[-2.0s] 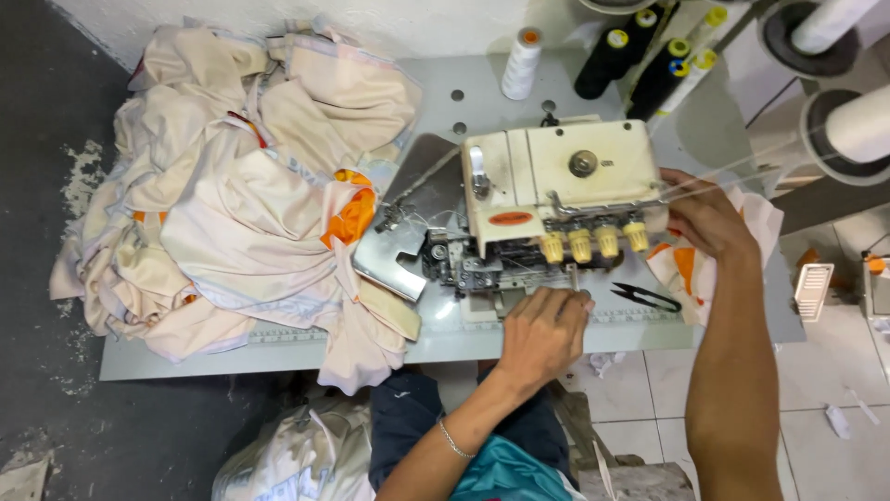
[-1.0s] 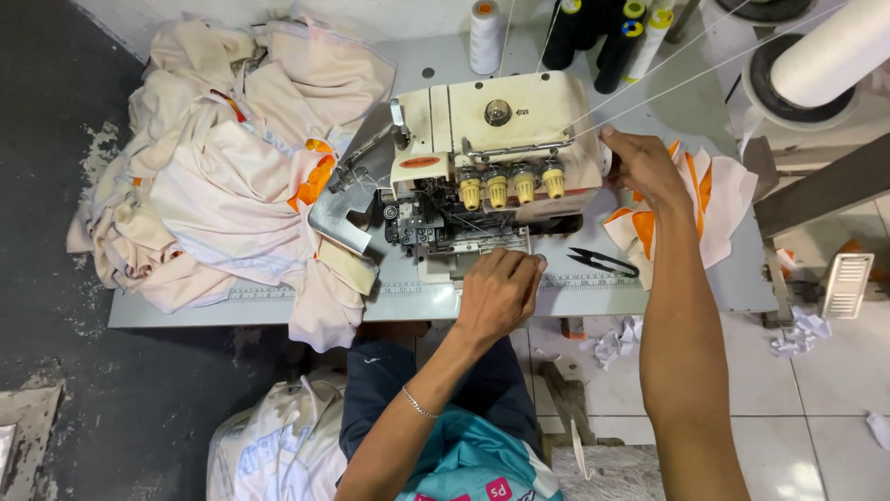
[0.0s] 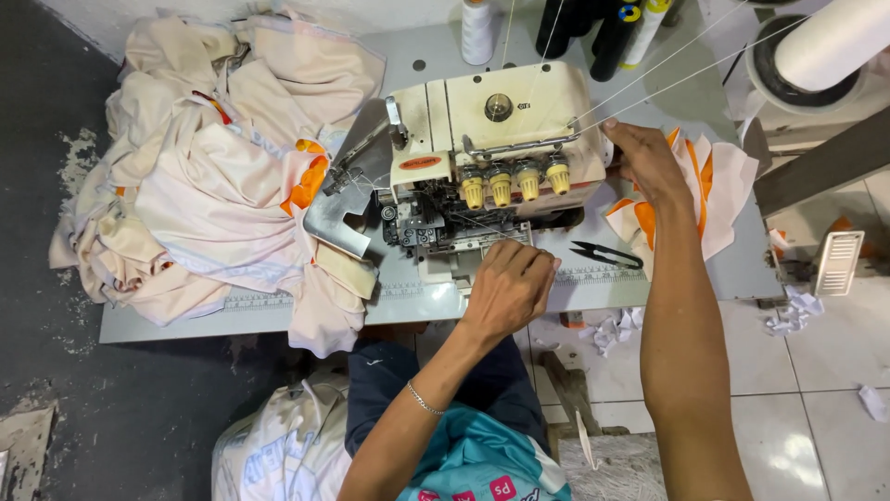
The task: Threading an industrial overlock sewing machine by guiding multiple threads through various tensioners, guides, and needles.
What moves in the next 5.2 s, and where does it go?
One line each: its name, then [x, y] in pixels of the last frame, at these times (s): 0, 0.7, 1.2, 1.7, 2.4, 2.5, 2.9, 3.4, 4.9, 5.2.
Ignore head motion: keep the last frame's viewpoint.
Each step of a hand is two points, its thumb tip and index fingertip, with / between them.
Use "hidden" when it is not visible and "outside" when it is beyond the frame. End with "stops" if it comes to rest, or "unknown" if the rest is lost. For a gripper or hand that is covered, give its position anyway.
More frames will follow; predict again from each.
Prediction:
white sewing thread: [498, 231] [490, 298] [486, 223] [487, 247] [459, 260] [458, 257] [438, 261] [446, 248] [460, 236] [464, 233]
left hand: [547, 261]/[544, 266] [517, 332]/[517, 329] [440, 316]/[444, 305] [460, 255]/[471, 244] [449, 257]/[453, 247] [451, 266]/[453, 238] [442, 271]/[445, 223] [436, 257]/[441, 250] [460, 241]/[461, 237] [458, 241]/[463, 232]
right hand: [605, 123]/[595, 132] [474, 235]/[452, 244] [481, 217]/[497, 225] [497, 259]/[498, 266] [467, 284]/[464, 275] [467, 271]/[465, 255] [439, 259]/[437, 258] [461, 238]/[460, 264] [604, 136]/[596, 143] [603, 109]/[621, 158]

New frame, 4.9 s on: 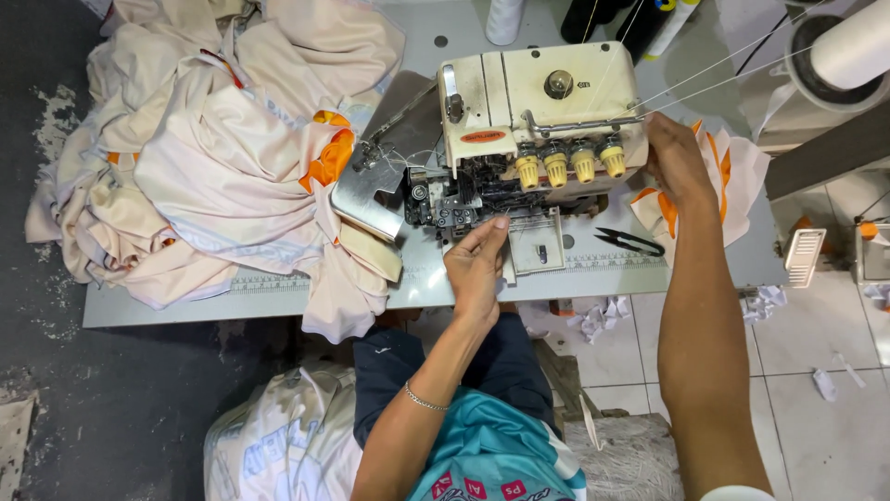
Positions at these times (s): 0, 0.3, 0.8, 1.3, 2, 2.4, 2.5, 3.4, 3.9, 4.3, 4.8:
white sewing thread: [505, 217] [507, 214] [502, 221] [485, 223] [485, 223] [485, 225] [486, 223] [492, 197] stops
left hand: [507, 222]/[504, 219] [504, 222]/[504, 214] [502, 226]/[505, 221] [484, 232]/[471, 211] [477, 221]/[482, 227] [475, 220]/[479, 227] [474, 218]/[476, 224] [586, 192]/[589, 191] [577, 166]/[593, 182] [580, 150]/[595, 170] [580, 144]/[595, 166]
right hand: [641, 122]/[631, 130] [643, 95]/[656, 145] [502, 222]/[501, 209] [500, 218]/[494, 217] [484, 230]/[493, 212] [489, 228]/[487, 225] [490, 226]/[488, 225] [498, 200]/[497, 199] [493, 198]/[495, 195] stops

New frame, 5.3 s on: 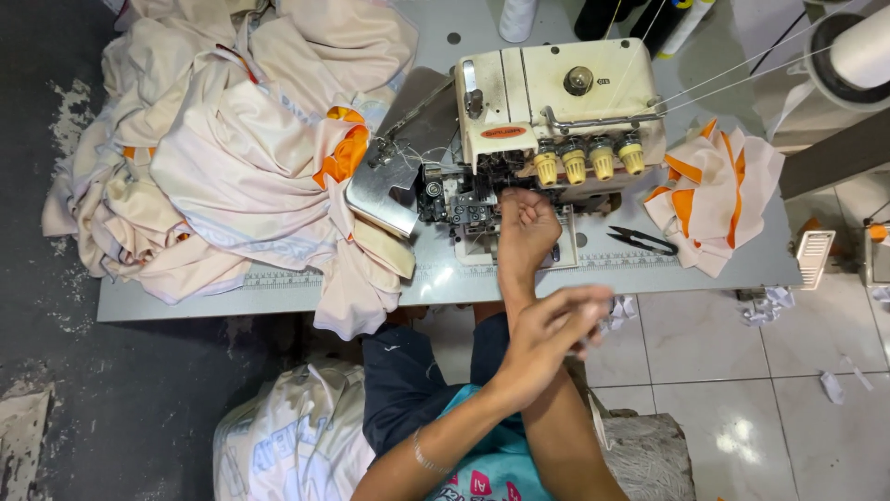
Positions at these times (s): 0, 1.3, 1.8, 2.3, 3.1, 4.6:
left hand: [591, 301]/[599, 286] [471, 230]/[468, 197] [471, 231]/[468, 197] [471, 232]/[468, 197] [470, 232]/[467, 197] [504, 205]/[503, 207]
right hand: [499, 196]/[505, 191] [499, 197]/[501, 193] [500, 199]/[503, 193] [499, 198]/[502, 193] [501, 195]/[504, 194] [515, 226]/[530, 203]

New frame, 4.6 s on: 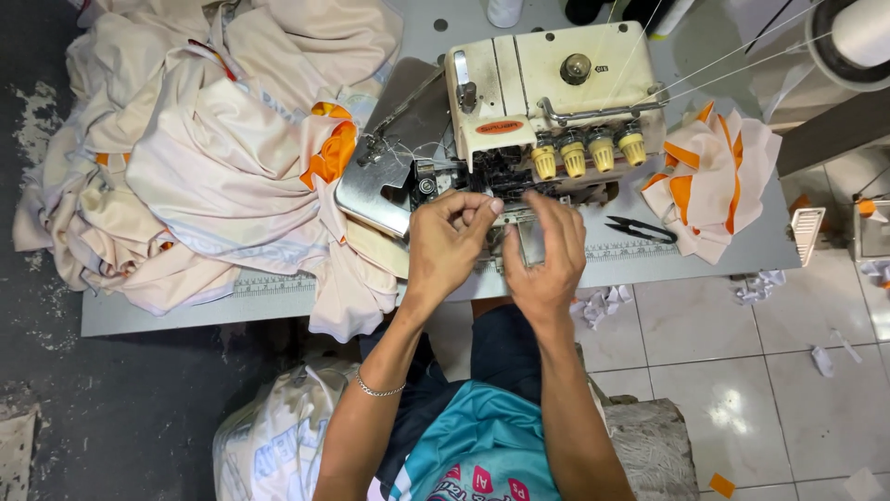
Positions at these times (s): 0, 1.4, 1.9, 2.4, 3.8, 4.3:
white sewing thread: [501, 203] [492, 184] [492, 181] [496, 174] [501, 165] [541, 188]
left hand: [498, 204]/[497, 205] [430, 178]/[430, 175] [431, 179]/[431, 176] [427, 181]/[431, 178] [431, 184]/[434, 186] [427, 188]/[428, 179]
right hand: [510, 225]/[525, 201] [496, 195]/[494, 193] [496, 192]/[495, 189] [493, 174]/[500, 170] [507, 178]/[501, 175] [589, 212]/[590, 206]

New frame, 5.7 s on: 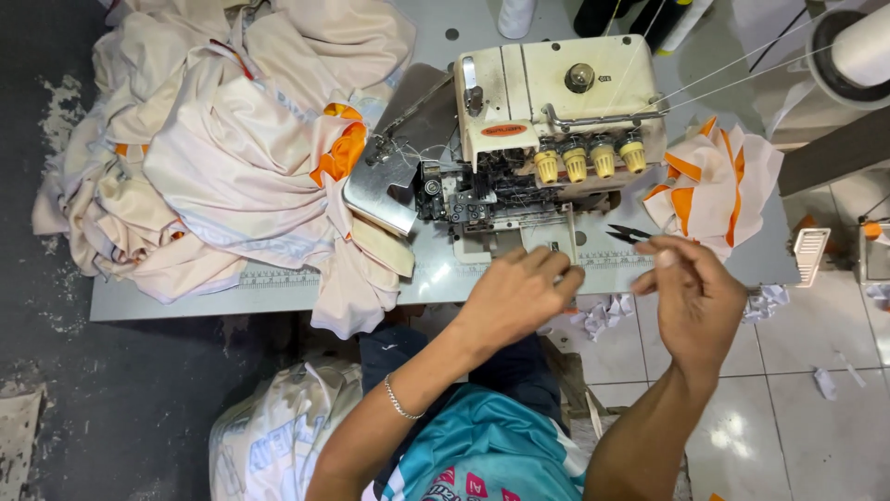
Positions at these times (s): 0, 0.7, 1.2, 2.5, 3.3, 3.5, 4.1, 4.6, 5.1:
white sewing thread: [598, 264] [498, 237] [520, 237] [484, 203] [491, 199] [489, 194] [490, 196] [492, 199] [486, 181]
left hand: [569, 289]/[571, 275] [494, 234]/[492, 237] [513, 244]/[505, 248] [482, 207]/[468, 163] [490, 192]/[484, 221] [478, 182]/[476, 218] [474, 191]/[480, 200] [481, 190]/[484, 205] [436, 176]/[441, 178]
right hand: [664, 256]/[652, 247] [514, 271]/[532, 198] [595, 246]/[598, 232] [497, 209]/[489, 208] [495, 213]/[489, 202] [501, 204]/[497, 201] [503, 202]/[499, 200] [498, 202]/[495, 198] [533, 191]/[527, 187]

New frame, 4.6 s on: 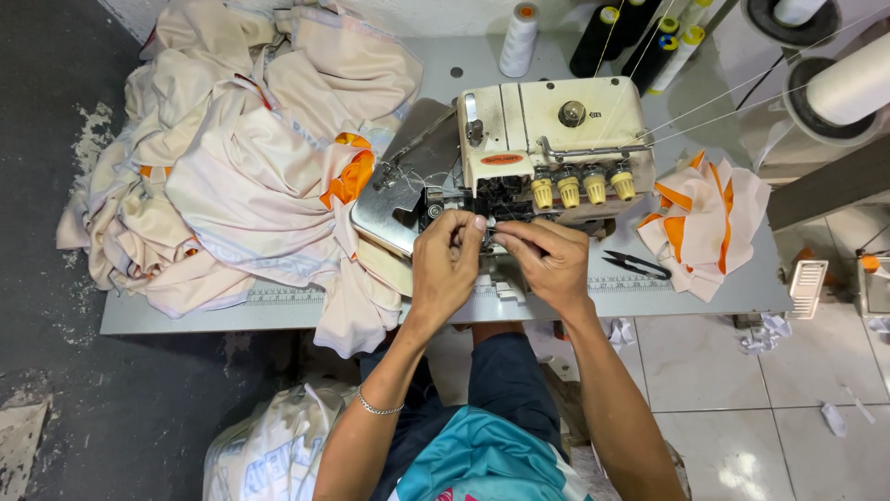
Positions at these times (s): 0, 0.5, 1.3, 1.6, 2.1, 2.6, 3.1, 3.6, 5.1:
white sewing thread: [489, 227] [485, 210] [507, 218] [495, 208] [495, 209] [498, 208] [497, 206] [485, 204] [488, 206]
left hand: [479, 218]/[482, 233] [438, 205]/[443, 207] [428, 200]/[425, 192] [442, 206]/[443, 192] [447, 209]/[449, 195] [450, 211]/[450, 197] [450, 212]/[450, 198] [457, 211]/[459, 196] [456, 211]/[456, 214]
right hand: [495, 230]/[492, 226] [529, 220]/[523, 216] [535, 226]/[531, 223] [519, 217]/[509, 216] [519, 219]/[508, 215] [523, 222]/[515, 217] [521, 218]/[516, 214] [507, 215]/[496, 212] [511, 217]/[520, 208]

